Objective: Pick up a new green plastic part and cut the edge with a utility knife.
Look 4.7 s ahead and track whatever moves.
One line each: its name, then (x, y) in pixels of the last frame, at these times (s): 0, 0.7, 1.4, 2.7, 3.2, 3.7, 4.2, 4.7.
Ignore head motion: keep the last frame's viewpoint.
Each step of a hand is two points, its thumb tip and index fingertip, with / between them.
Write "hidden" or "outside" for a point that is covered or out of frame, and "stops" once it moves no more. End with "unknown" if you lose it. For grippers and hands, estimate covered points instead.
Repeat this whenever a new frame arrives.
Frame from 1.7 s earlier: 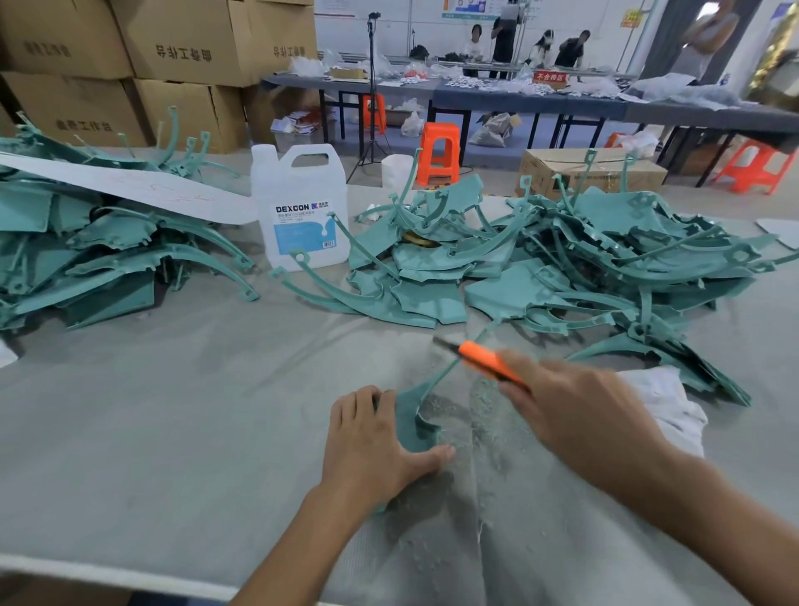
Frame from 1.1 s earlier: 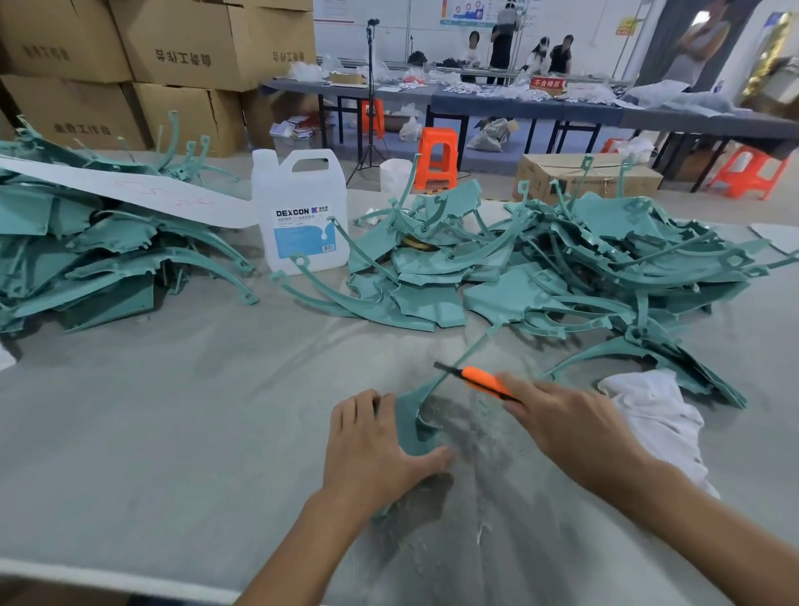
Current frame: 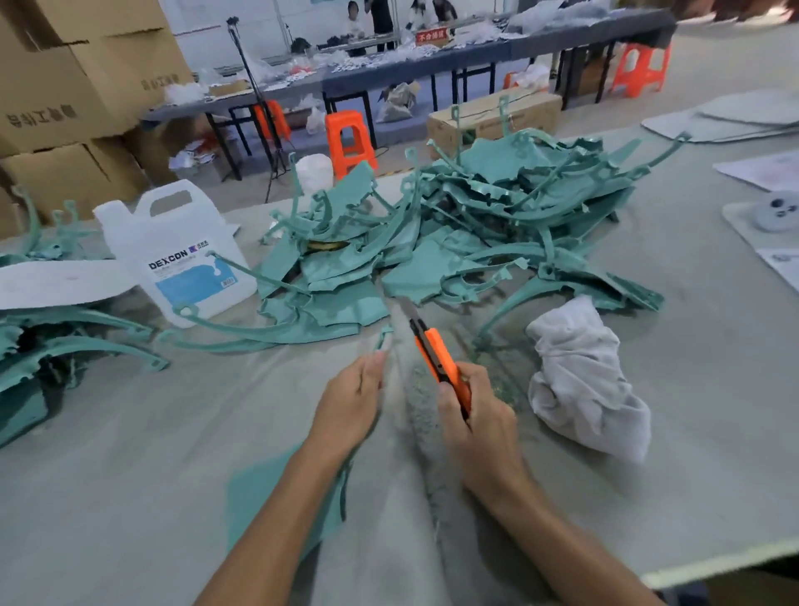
green plastic part with curved arm: (268, 494) (271, 490) (268, 492) (302, 436) (286, 412) (344, 413) (347, 409) (353, 412)
orange utility knife: (439, 359) (442, 360) (442, 364) (460, 354) (447, 359) (403, 404) (412, 433) (438, 343)
left hand: (378, 352)/(377, 389) (378, 350)/(379, 389) (382, 354)/(373, 392) (271, 423)/(256, 413) (297, 435)/(270, 398) (344, 435)/(327, 394) (340, 442)/(328, 394) (336, 447)/(332, 397)
right hand: (445, 389)/(446, 377) (444, 383)/(441, 356) (447, 386)/(444, 358) (466, 377)/(453, 361) (455, 382)/(445, 365) (417, 425)/(405, 406) (427, 449)/(415, 431) (445, 350)/(442, 353)

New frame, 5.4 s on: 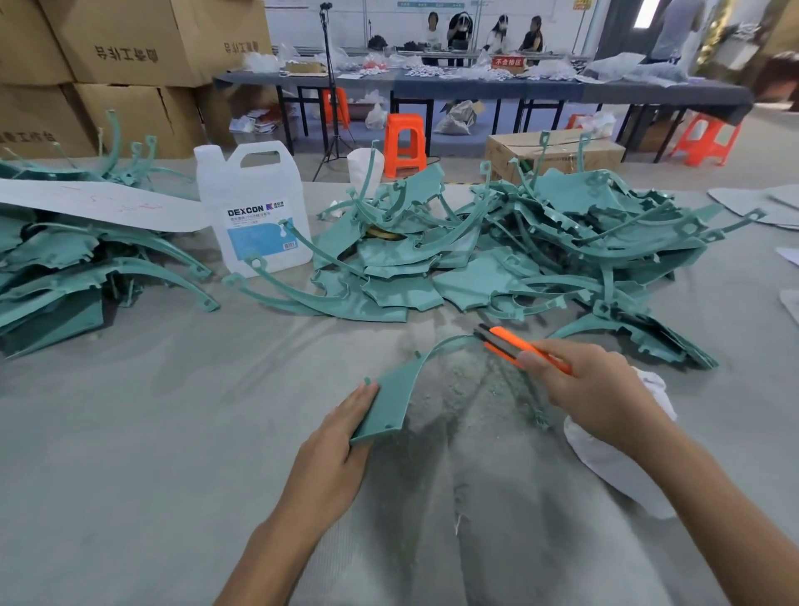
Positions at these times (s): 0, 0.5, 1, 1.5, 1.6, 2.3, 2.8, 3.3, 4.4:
green plastic part with curved arm: (390, 400) (390, 398) (389, 399) (382, 404) (383, 399) (365, 373) (356, 380) (348, 388) (358, 397)
orange utility knife: (514, 349) (472, 412) (539, 348) (448, 405) (452, 392) (436, 375) (476, 359) (402, 371) (476, 339)
left hand: (365, 431)/(375, 380) (366, 428)/(372, 380) (364, 429)/(373, 379) (365, 423)/(369, 378) (367, 419)/(369, 377) (360, 395)/(353, 434) (350, 404)/(343, 444) (347, 405)/(344, 443) (348, 423)/(334, 466)
right hand: (522, 353)/(520, 371) (487, 412)/(496, 411) (541, 347)/(562, 368) (460, 423)/(451, 425) (458, 413)/(453, 412) (447, 402)/(441, 389) (482, 358)/(481, 362) (410, 388)/(409, 385) (477, 344)/(486, 348)

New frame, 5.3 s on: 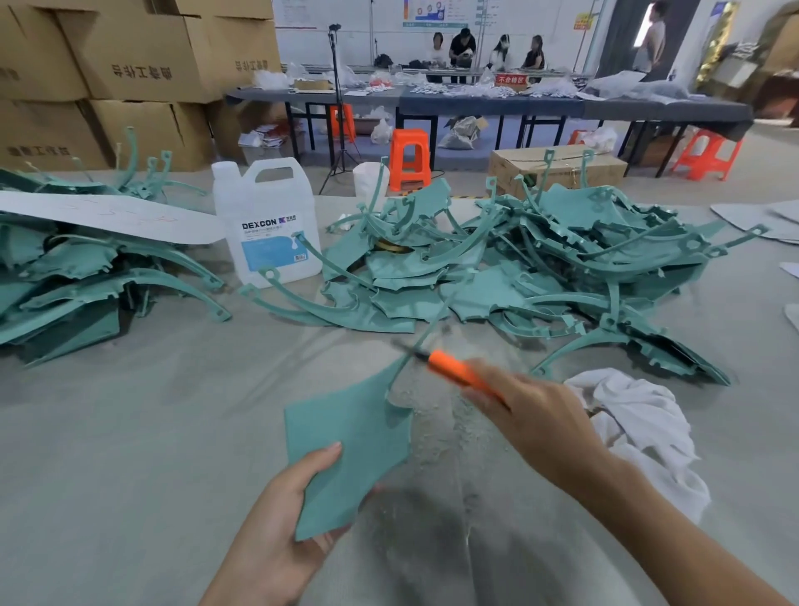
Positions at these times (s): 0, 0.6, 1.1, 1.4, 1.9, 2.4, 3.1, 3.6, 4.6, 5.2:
green plastic part with curved arm: (350, 444) (346, 437) (346, 430) (346, 430) (349, 395) (352, 373) (352, 375) (353, 371) (373, 373) (369, 342)
orange utility knife: (457, 371) (460, 400) (443, 422) (456, 402) (459, 413) (446, 393) (436, 410) (446, 412) (450, 376) (436, 374)
left hand: (345, 458)/(363, 446) (342, 451)/(358, 448) (347, 444)/(360, 437) (348, 446)/(360, 439) (339, 403)/(358, 402) (339, 384)/(356, 380) (343, 387)/(362, 384) (344, 382)/(359, 378) (364, 380)/(362, 391) (363, 363)/(374, 365)
right hand: (471, 383)/(466, 368) (480, 417)/(477, 401) (471, 433)/(467, 413) (478, 419)/(476, 402) (490, 419)/(487, 411) (492, 397)/(479, 387) (479, 417)/(477, 411) (485, 420)/(484, 411) (468, 395)/(470, 390) (456, 392)/(451, 391)

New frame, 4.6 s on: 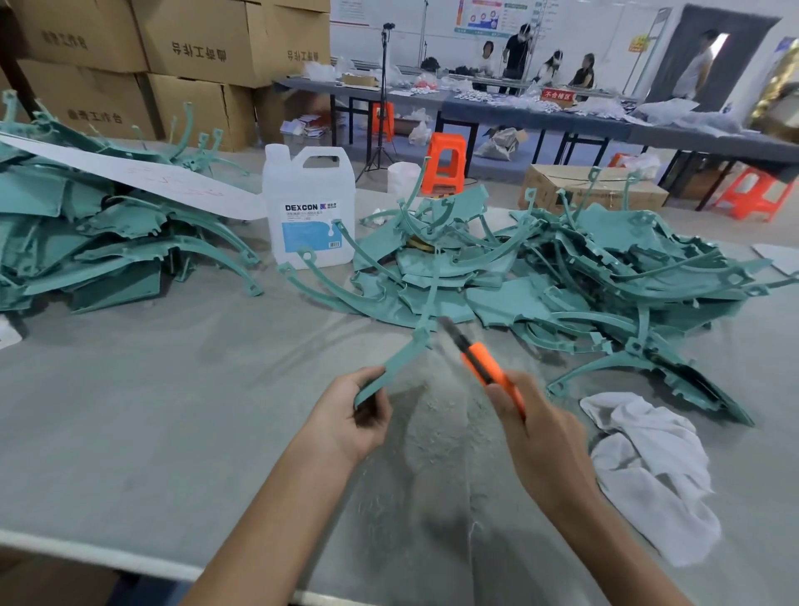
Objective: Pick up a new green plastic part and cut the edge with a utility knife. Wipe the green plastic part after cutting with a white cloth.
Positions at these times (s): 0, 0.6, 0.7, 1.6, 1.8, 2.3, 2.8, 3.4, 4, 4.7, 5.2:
green plastic part with curved arm: (397, 362) (400, 331) (399, 331) (359, 379) (357, 383) (422, 452) (398, 417) (436, 367) (439, 371) (444, 434) (426, 446)
orange utility knife: (487, 367) (486, 357) (489, 358) (560, 444) stops
white cloth: (652, 470) (652, 470) (652, 470) (695, 439) (677, 443) (475, 282) (421, 326) (473, 513) (499, 453) (521, 264) (506, 265)
left hand: (387, 369)/(385, 378) (391, 351)/(402, 353) (391, 351)/(400, 353) (357, 407)/(362, 375) (356, 401)/(363, 374) (420, 537)/(461, 444) (411, 467)/(434, 379) (391, 439)/(438, 360) (410, 400)/(430, 361) (398, 530)/(409, 417) (392, 540)/(427, 458)
right hand: (491, 395)/(491, 392) (482, 389)/(476, 387) (486, 393)/(479, 387) (667, 473)/(689, 446) (662, 455)/(667, 439) (503, 281)/(498, 269) (443, 357)/(428, 336) (445, 355)/(428, 348) (511, 316)/(526, 377) (567, 245)/(561, 272) (511, 244)/(519, 264)

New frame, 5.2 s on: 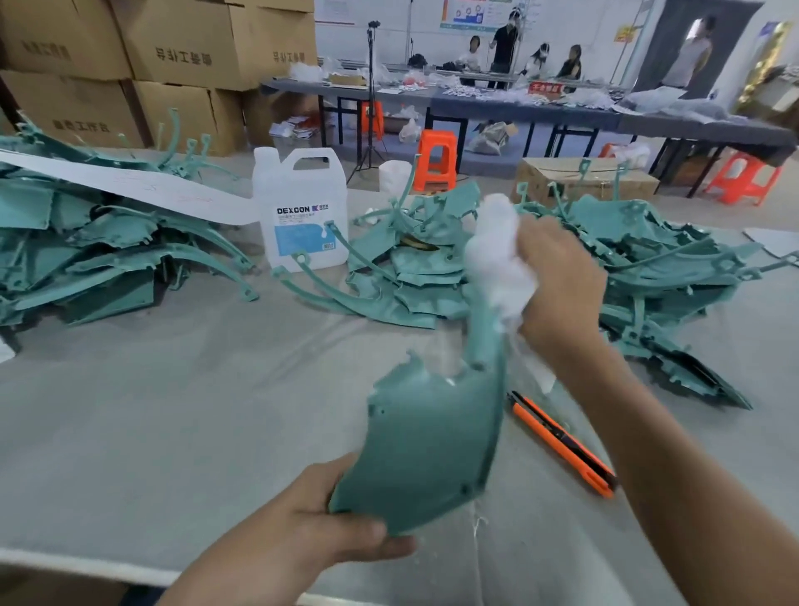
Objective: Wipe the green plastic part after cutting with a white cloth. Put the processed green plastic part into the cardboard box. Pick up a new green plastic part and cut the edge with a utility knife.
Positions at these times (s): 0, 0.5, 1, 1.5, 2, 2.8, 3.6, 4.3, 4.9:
orange utility knife: (558, 441) (558, 441) (558, 441) (558, 441) (557, 440) (556, 439) (602, 435) (487, 422) (473, 423)
white cloth: (499, 260) hidden hidden hidden (693, 445) stops
green plastic part with curved arm: (432, 300) (432, 300) (432, 300) (432, 300) (432, 300) (409, 380) (417, 390) (386, 398) (389, 409)

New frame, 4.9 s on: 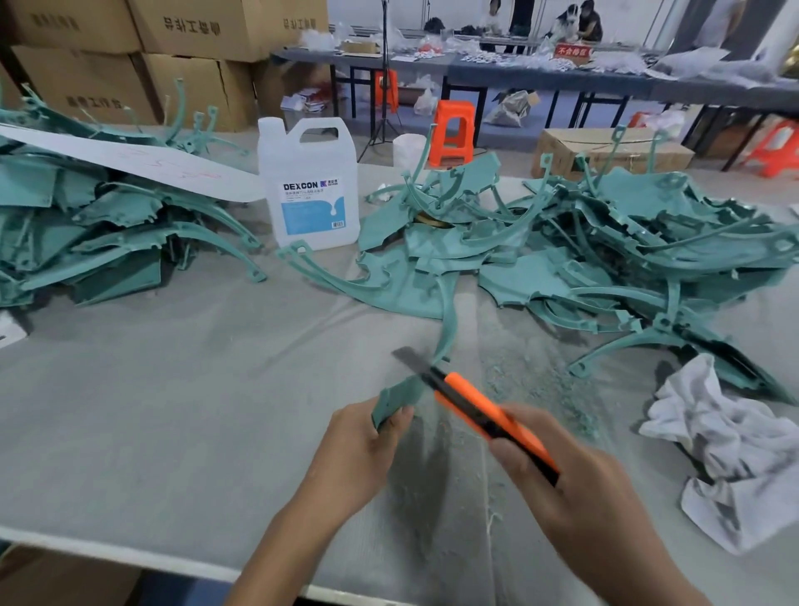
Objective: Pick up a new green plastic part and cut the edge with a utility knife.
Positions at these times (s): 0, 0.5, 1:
orange utility knife: (487, 417) (483, 344) (430, 403)
green plastic part with curved arm: (398, 399) (353, 450) (372, 450)
left hand: (404, 406)/(387, 442) (357, 455)/(370, 433) (371, 442)/(386, 430)
right hand: (496, 448)/(493, 422) (490, 353)/(489, 343) (445, 427)/(439, 393)

